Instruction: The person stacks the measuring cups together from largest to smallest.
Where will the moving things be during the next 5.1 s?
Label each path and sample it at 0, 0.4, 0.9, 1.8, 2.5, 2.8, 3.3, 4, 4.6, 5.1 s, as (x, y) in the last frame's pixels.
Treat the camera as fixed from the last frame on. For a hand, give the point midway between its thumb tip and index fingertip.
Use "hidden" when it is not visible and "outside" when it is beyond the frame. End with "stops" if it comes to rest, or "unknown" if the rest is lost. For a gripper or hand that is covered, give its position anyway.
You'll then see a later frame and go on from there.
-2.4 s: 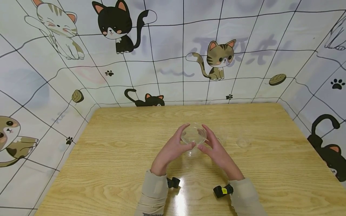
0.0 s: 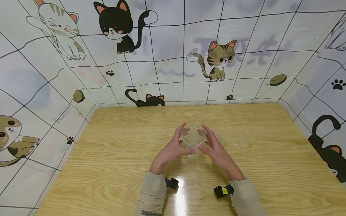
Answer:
right hand: (204, 136) (203, 136) (202, 136) (202, 136) (202, 136) (202, 136) (203, 137) (218, 130) (233, 127) (232, 130)

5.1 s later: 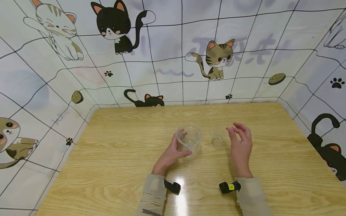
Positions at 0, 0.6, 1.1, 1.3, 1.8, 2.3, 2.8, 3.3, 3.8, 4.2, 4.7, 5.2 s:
right hand: (231, 130) (225, 127) (221, 130) stops

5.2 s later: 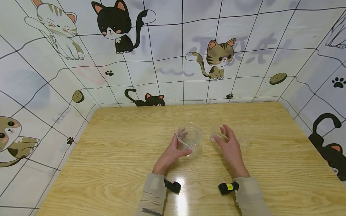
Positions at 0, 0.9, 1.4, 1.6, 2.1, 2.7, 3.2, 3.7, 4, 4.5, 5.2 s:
medium clear measuring cup: (217, 135) (216, 135) (215, 135) (214, 135) (213, 135) (213, 134) (213, 132) (212, 130) (213, 128) (212, 128) (203, 128)
right hand: (222, 130) (219, 131) (219, 130) (217, 132) (215, 133) (218, 130) (218, 127) (217, 126) (218, 125) (217, 127) (208, 123)

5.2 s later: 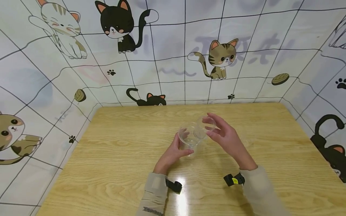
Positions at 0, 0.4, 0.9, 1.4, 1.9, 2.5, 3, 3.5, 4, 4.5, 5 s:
medium clear measuring cup: (205, 128) (202, 129) (198, 130) (195, 131) (195, 130) (192, 134) (192, 135) (192, 135) (191, 137) stops
right hand: (210, 123) (206, 125) (201, 127) (198, 128) (199, 129) (197, 132) (195, 136) (196, 137) (191, 136) (188, 136) (187, 136)

